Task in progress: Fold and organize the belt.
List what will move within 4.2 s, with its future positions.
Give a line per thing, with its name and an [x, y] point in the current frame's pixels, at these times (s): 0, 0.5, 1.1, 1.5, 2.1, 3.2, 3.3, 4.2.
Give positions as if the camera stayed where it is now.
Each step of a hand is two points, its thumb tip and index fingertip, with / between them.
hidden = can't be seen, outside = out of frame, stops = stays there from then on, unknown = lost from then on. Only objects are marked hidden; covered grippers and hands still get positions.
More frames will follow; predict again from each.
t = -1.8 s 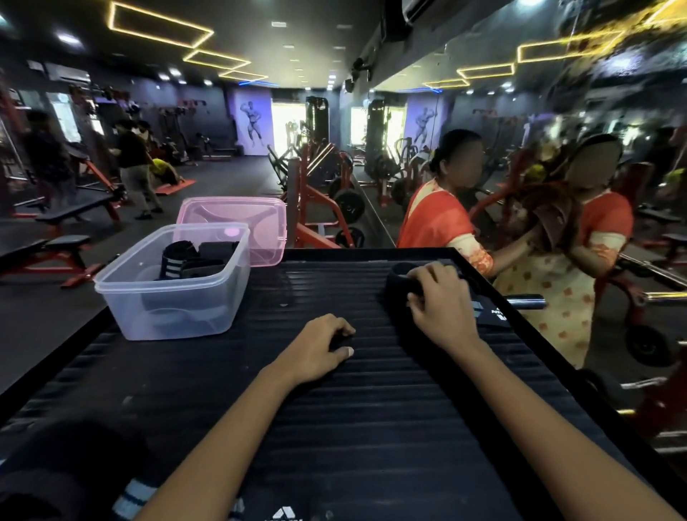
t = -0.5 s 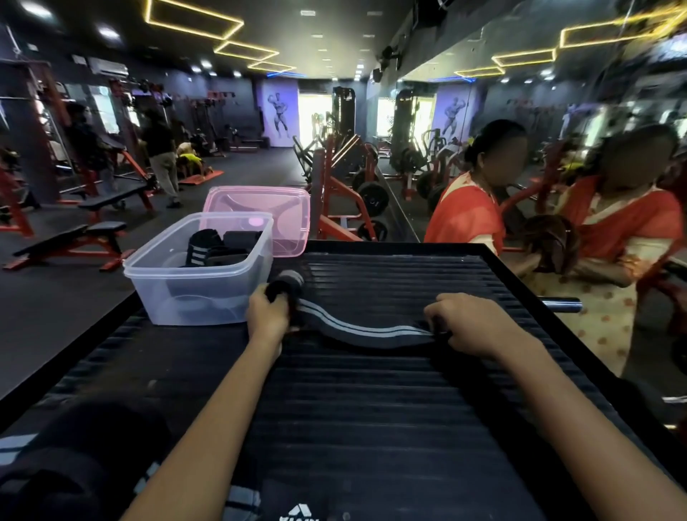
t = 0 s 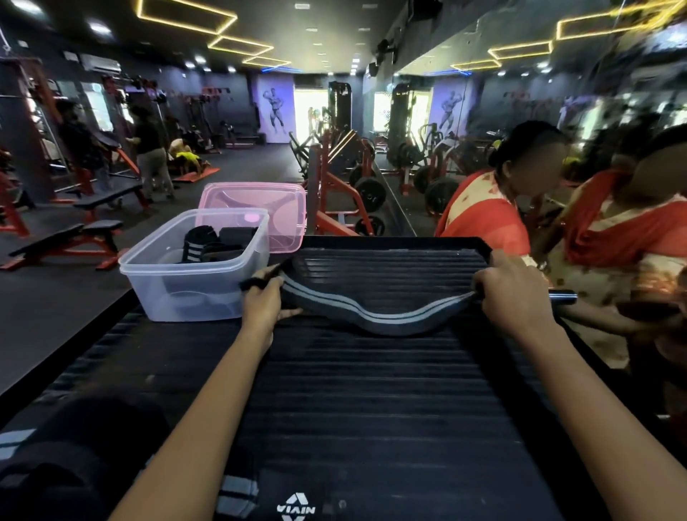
black wrist wrap with grey stripes: [376, 318] [377, 312] [359, 296] [361, 328] [364, 322] [371, 314] [369, 316] [364, 319]
left hand: [280, 279]/[281, 266] [309, 289]/[304, 284] [402, 370]/[401, 366] [386, 334]/[372, 313] [366, 341]/[363, 321] [365, 321]/[364, 307] [361, 312]/[361, 307] [371, 322]/[368, 312]
right hand: [489, 290]/[482, 287] [470, 285]/[457, 269] [405, 284]/[369, 242] [376, 358]/[365, 300] [371, 351]/[372, 329] [369, 326]/[372, 315] [366, 336]/[370, 304] [367, 323]/[371, 307]

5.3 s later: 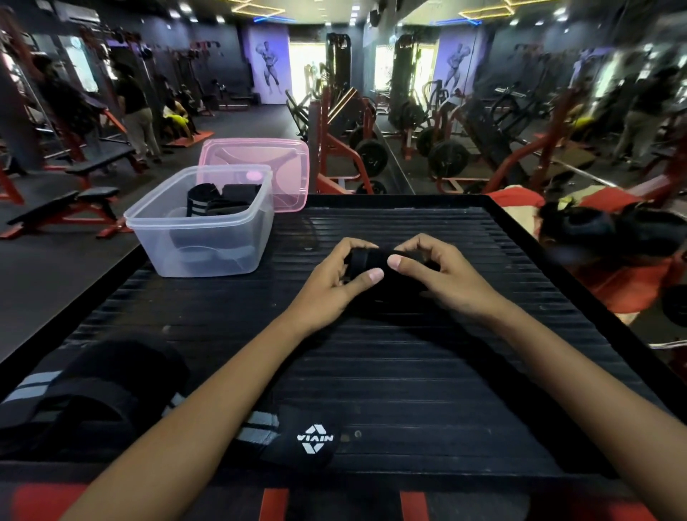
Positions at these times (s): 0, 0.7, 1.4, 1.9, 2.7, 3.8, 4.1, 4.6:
black wrist wrap with grey stripes: [386, 267] [388, 271] [381, 262] [365, 272] [375, 275] [392, 295] [397, 295] [368, 292]
left hand: [382, 271]/[378, 253] [382, 260]/[379, 262] [371, 233]/[365, 256] [356, 238]/[374, 258] [368, 243]/[376, 264] [384, 288]/[373, 289] [386, 289]/[373, 287] [368, 259]/[352, 269]
right hand: [388, 264]/[391, 258] [382, 288]/[387, 258] [379, 287]/[386, 232] [371, 284]/[379, 247] [389, 265]/[388, 231] [393, 290]/[382, 256] [411, 285]/[380, 266] [371, 317]/[380, 282]

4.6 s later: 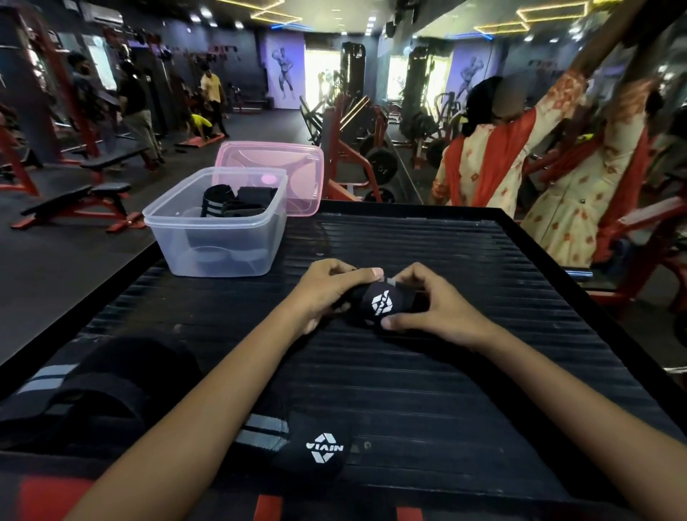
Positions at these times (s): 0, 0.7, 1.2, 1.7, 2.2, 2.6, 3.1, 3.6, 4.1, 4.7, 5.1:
black wrist wrap with grey stripes: [382, 302] [309, 228] [301, 236] stops
black wrist wrap with grey stripes: [129, 389] [129, 389] [129, 389] [129, 389] [90, 386] [193, 358] [394, 296] [410, 271] [409, 278] [379, 291] [396, 282]
left hand: [383, 268]/[365, 278] [331, 286]/[322, 281] [331, 281]/[321, 282] [322, 258]/[322, 259] [254, 273]/[255, 276] [274, 282]/[268, 292] [357, 322]/[362, 291] [358, 280]/[376, 289] [397, 303]/[413, 322] [383, 324]/[381, 334] [372, 315]/[369, 307]
right hand: [383, 327]/[393, 292] [297, 251]/[317, 225] [313, 266]/[326, 239] [329, 312]/[330, 301] [114, 435]/[144, 361] [224, 381]/[227, 316] [445, 277]/[425, 252] [461, 255]/[467, 252] [406, 251]/[394, 252] [384, 269]/[388, 274] [406, 259]/[414, 260]

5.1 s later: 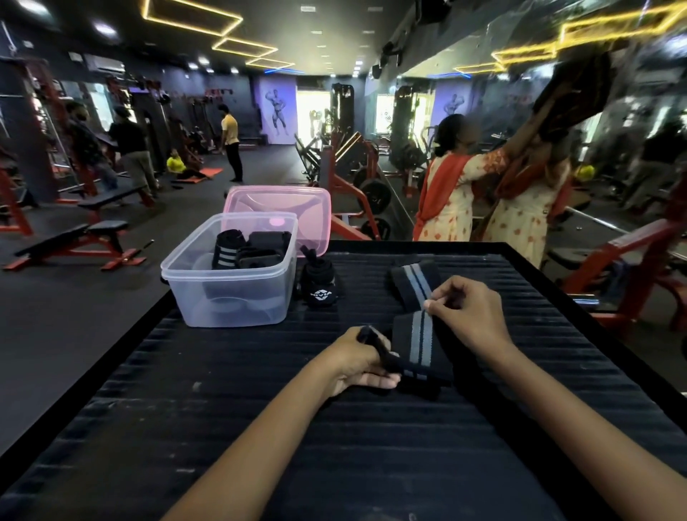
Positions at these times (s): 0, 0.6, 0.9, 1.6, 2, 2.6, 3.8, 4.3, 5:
black wrist wrap with grey stripes: [419, 328] [424, 329] [428, 333] [427, 328] [431, 327] [429, 329] [423, 343] [427, 346] [425, 336]
left hand: [398, 365]/[395, 357] [398, 362]/[403, 346] [425, 378]/[439, 330] [413, 344]/[419, 332] [422, 352]/[430, 322] [421, 347]/[421, 326] [423, 358]/[415, 337] [424, 354]/[417, 342] [417, 352]/[417, 317]
right hand: [426, 303]/[434, 304] [420, 376]/[416, 348] [433, 347]/[438, 338] [429, 346]/[436, 349] [429, 352]/[440, 346] [426, 347]/[437, 341] [427, 377]/[442, 347] [428, 376]/[445, 348] [429, 350]/[437, 330]

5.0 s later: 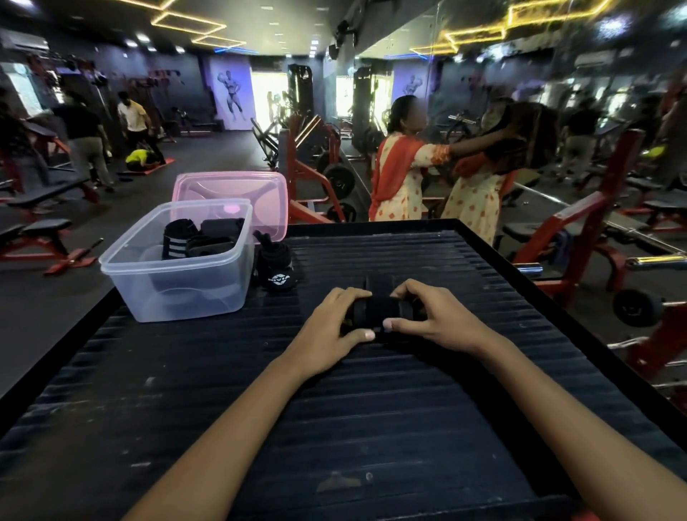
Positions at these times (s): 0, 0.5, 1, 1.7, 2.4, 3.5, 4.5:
black wrist wrap with grey stripes: [276, 267] [276, 267] [276, 267] [276, 267] [276, 267] [277, 267] [167, 193]
black wrist wrap with grey stripes: [380, 310] [371, 293] [380, 292] [386, 295] [376, 299] [336, 266] [333, 264]
left hand: [372, 326]/[372, 293] [361, 299]/[369, 266] [373, 312]/[376, 277] [373, 293]/[369, 266] [357, 288]/[364, 290] [295, 289]/[255, 271] [189, 204]/[155, 182]
right hand: [383, 323]/[392, 303] [386, 282]/[386, 292] [390, 287]/[386, 278] [391, 286]/[384, 265] [375, 311]/[366, 283] [317, 285]/[332, 262] [312, 277]/[327, 257]

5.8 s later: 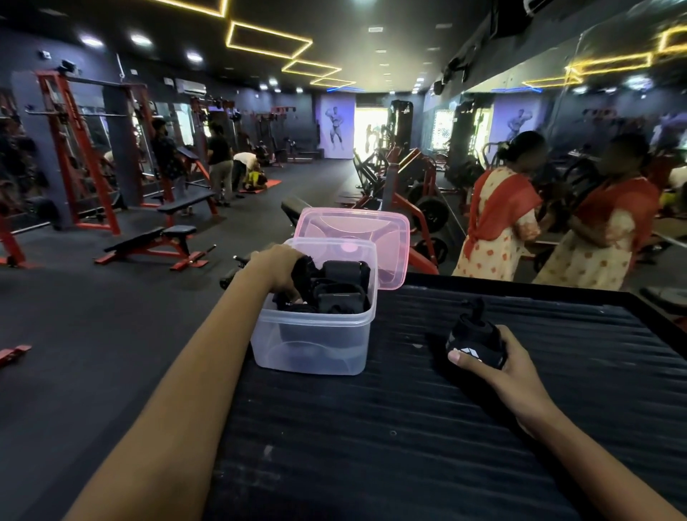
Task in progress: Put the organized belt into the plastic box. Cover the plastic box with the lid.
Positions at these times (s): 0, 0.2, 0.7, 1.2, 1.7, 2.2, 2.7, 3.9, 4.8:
black wrist wrap with grey stripes: [476, 341] [482, 325] [299, 257] [291, 266] [286, 278] [281, 291] [295, 283] [293, 295] [293, 295]
pink plastic lid: [352, 247] [352, 247] [352, 247] [352, 247] [352, 247] [352, 247] [352, 247] [356, 237] [320, 246]
left hand: [295, 299]/[297, 268] [295, 298]/[295, 265] [274, 272]/[271, 275] [275, 271]/[274, 273] [260, 273]/[269, 281] [262, 267]/[283, 266] [268, 278]/[286, 261] [269, 279]/[277, 243] [268, 235]/[270, 258]
right hand: [453, 358]/[466, 335] [452, 326]/[469, 301] [284, 277]/[301, 243] [286, 292]/[292, 247] [278, 302]/[285, 265] [281, 304]/[287, 297] [306, 274]/[303, 269] [408, 271]/[405, 269] [374, 278]/[358, 256]

